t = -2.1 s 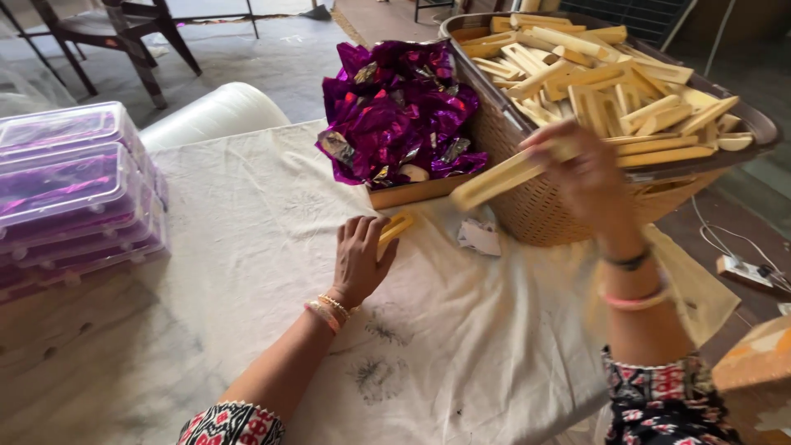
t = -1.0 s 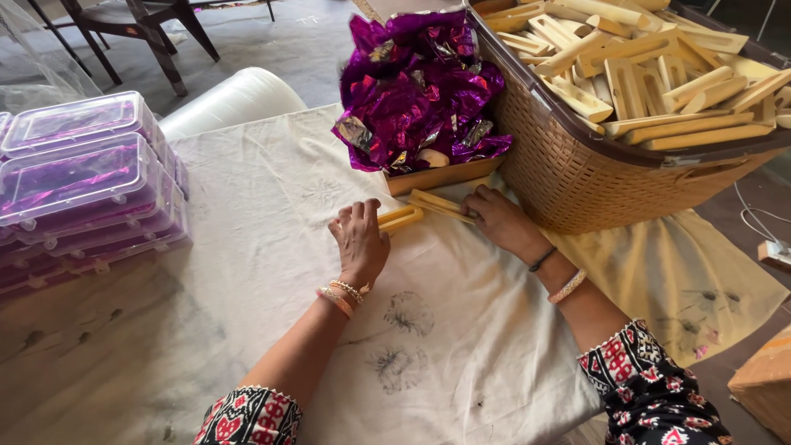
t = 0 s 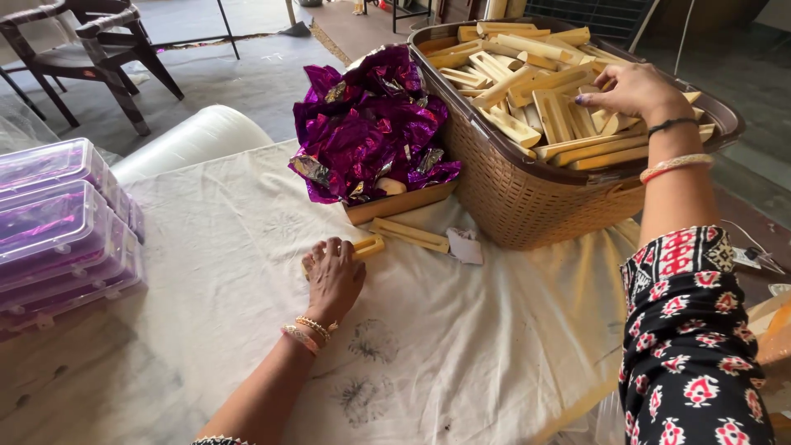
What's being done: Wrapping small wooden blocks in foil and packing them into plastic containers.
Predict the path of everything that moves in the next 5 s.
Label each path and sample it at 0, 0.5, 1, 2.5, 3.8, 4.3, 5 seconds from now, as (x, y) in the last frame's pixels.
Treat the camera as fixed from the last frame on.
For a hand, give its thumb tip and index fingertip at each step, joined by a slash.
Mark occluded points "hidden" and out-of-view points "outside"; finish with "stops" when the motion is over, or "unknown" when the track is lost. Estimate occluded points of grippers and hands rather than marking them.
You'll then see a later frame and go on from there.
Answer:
grooved wooden block: (350, 251) (350, 251) (350, 251) (350, 251) (342, 260) (321, 273) (321, 273)
grooved wooden block: hidden hidden hidden (369, 222) (362, 294) stops
grooved wooden block: hidden hidden hidden hidden (581, 72) (395, 218) (363, 307)
small white rag: (465, 246) (465, 246) (465, 246) (465, 246) (465, 246) (465, 246) (423, 244)
left hand: (361, 266)/(351, 250) (362, 269)/(350, 252) (363, 270)/(350, 252) (360, 250)/(343, 210) (324, 268)/(315, 268) (342, 246)/(355, 218) (333, 326)/(332, 293)
right hand: (578, 101)/(596, 88) (607, 88)/(612, 83) (607, 91)/(613, 69) (402, 229)/(416, 220) (618, 70)/(618, 75) (423, 213)/(430, 205) (433, 249)/(426, 236)

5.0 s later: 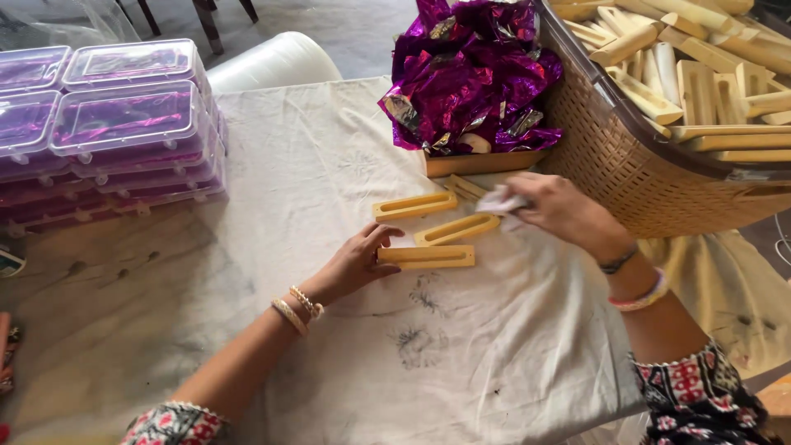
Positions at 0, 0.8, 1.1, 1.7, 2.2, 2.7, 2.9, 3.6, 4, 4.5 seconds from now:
grooved wooden block: (426, 257) (389, 259) (417, 255) (420, 254) (423, 261) (423, 261) (423, 261) (423, 261) (423, 261) (420, 267)
small white rag: (502, 205) (405, 249) (458, 249) (469, 247) (404, 201) (454, 196) (431, 224) (476, 197) (503, 198) (543, 199)
left hand: (398, 268)/(401, 237) (398, 272)/(389, 231) (398, 272)/(393, 236) (396, 274)/(394, 248) (397, 259)/(391, 217) (394, 263)/(380, 220) (396, 264)/(382, 220) (397, 266)/(382, 222) (396, 266)/(382, 223) (395, 270)/(387, 243)
right hand: (509, 213)/(506, 198) (414, 270)/(400, 256) (457, 252)/(455, 242) (466, 244)/(461, 246) (416, 217)/(402, 201) (451, 203)/(446, 196) (441, 239)/(437, 234) (477, 207)/(474, 194) (478, 205)/(484, 196) (476, 190)/(483, 188)

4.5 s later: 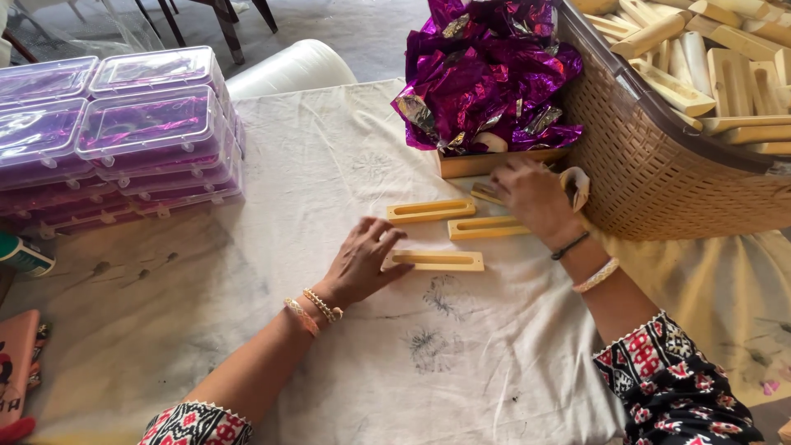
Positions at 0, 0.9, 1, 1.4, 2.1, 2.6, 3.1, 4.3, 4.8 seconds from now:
grooved wooden block: (430, 210) (430, 210) (430, 210) (422, 219) (407, 220) (402, 216) (326, 195) (322, 201) (322, 201)
grooved wooden block: (493, 194) (426, 201) (429, 200) (423, 205) (405, 211) (400, 207) (323, 187) stops
grooved wooden block: (491, 226) (491, 226) (491, 226) (491, 226) (491, 226) (491, 226) (491, 227) (450, 207) (447, 210)
grooved wooden block: (436, 261) (435, 255) (435, 255) (435, 255) (435, 255) (435, 255) (435, 255) (435, 255) (450, 219)
left hand: (411, 264)/(402, 237) (404, 249)/(397, 220) (404, 248)/(395, 217) (403, 246)/(391, 206) (374, 231)/(374, 206) (373, 229)/(369, 207) (302, 212)/(299, 192) (424, 199)/(422, 196) (423, 226)/(425, 203)
right hand: (493, 182)/(500, 180) (425, 196)/(414, 185) (438, 206)/(432, 187) (456, 219)/(443, 194) (440, 220)/(432, 196) (434, 215)/(424, 187) (485, 243)/(473, 218) (468, 200)/(474, 198) (478, 225)/(472, 205)

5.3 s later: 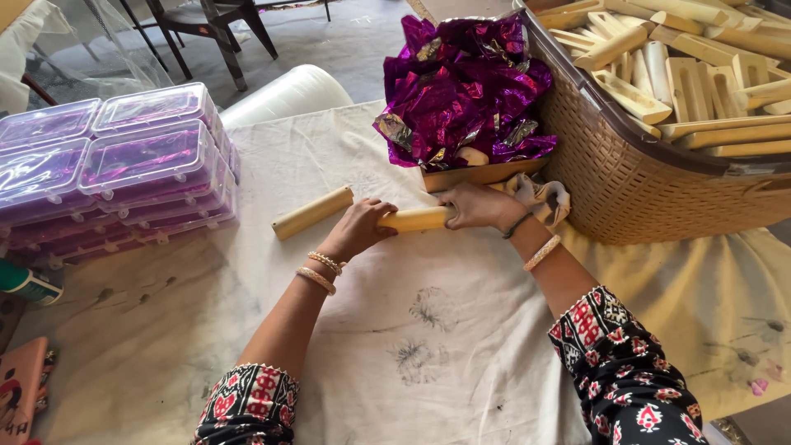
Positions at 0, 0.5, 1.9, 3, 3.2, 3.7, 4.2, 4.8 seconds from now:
grooved wooden block: (415, 216) (431, 207) stops
grooved wooden block: (415, 225) (431, 215) stops
purple and silver foil sheet: hidden hidden (458, 106) (440, 98) (419, 126) (381, 181) (397, 245) (398, 257)
left hand: (396, 233)/(395, 211) (400, 175)/(398, 162) (462, 127)/(459, 108) (426, 117)/(441, 121) (382, 152)/(407, 153) (368, 261)/(368, 225) (399, 291)/(396, 267) (364, 257)/(352, 231)
right hand: (450, 224)/(442, 213) (495, 111)/(502, 112) (472, 129)/(479, 123) (460, 89)/(453, 72) (421, 119)/(423, 68) (388, 152)/(392, 135) (370, 190)/(351, 193) (378, 232)/(360, 195)

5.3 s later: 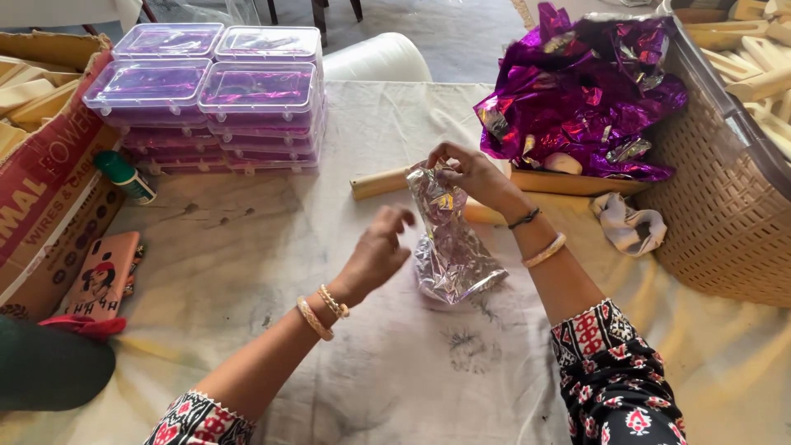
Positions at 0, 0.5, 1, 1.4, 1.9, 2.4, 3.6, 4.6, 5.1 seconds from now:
grooved wooden block: (388, 187) (388, 187) (388, 187) (388, 187) (388, 187) (396, 186) (419, 210) (408, 231) (403, 245)
grooved wooden block: (387, 178) (387, 178) (387, 178) (387, 178) (387, 178) (395, 179) (418, 201) (408, 224) (403, 235)
grooved wooden block: (487, 211) (487, 211) (487, 211) (500, 208) (530, 217) stops
grooved wooden block: (486, 220) (486, 220) (486, 220) (497, 217) (528, 225) stops
purple and silver foil sheet: (450, 239) (416, 240) (436, 247) (424, 245) (414, 248) (407, 246) (409, 252) (418, 234) (422, 252)
left hand: (404, 250)/(413, 222) (387, 210)/(371, 180) (430, 284)/(436, 239) (402, 286)/(414, 235) (387, 289)/(407, 240) (376, 192)/(376, 176) (411, 223)/(405, 205) (385, 236)/(390, 215) (376, 247)/(386, 219)
right hand: (436, 179)/(431, 165) (429, 180)/(422, 175) (447, 196)/(448, 169) (495, 226)/(484, 193) (434, 221)/(431, 194) (429, 264)/(407, 219) (442, 222)/(415, 213) (468, 249)/(437, 230) (439, 263)/(426, 250)

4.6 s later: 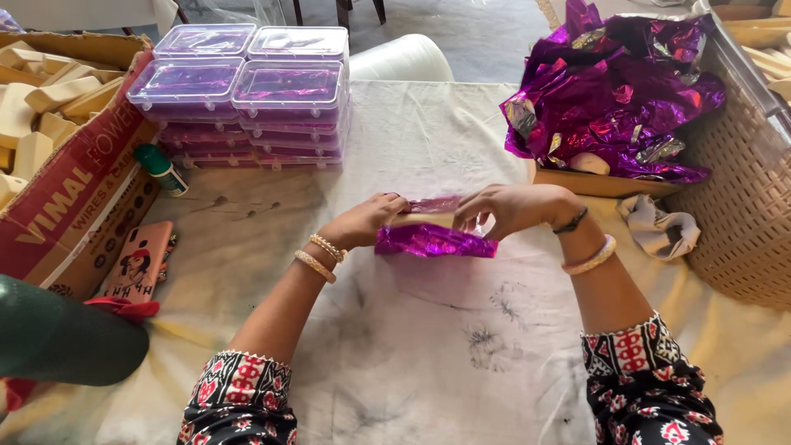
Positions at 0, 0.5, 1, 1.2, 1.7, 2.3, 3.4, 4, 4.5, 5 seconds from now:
grooved wooden block: (426, 225) (425, 238) (433, 233) (434, 235) (438, 241) hidden (437, 250) hidden hidden hidden
grooved wooden block: (426, 219) (425, 228) (433, 224) (434, 225) (438, 230) hidden (438, 244) hidden hidden hidden
purple and silver foil sheet: (435, 231) (439, 249) (437, 243) (440, 246) (439, 244) (442, 224) (441, 257) (448, 237) (442, 236) (438, 259)
left hand: (402, 233)/(408, 212) (394, 243)/(404, 216) (396, 239)/(408, 213) (399, 242)/(406, 211) (391, 243)/(399, 212) (384, 205)/(398, 167) (406, 238)/(418, 233) (406, 234)/(399, 229) (392, 233)/(389, 229) (436, 321)/(435, 314)
right hand: (485, 246)/(455, 227) (456, 260)/(443, 247) (460, 235)/(463, 212) (462, 239)/(463, 217) (468, 244)/(467, 224) (471, 232)/(466, 221) (472, 260)/(484, 241) (467, 234)/(469, 227) (457, 233)/(457, 222) (460, 244)/(457, 221)

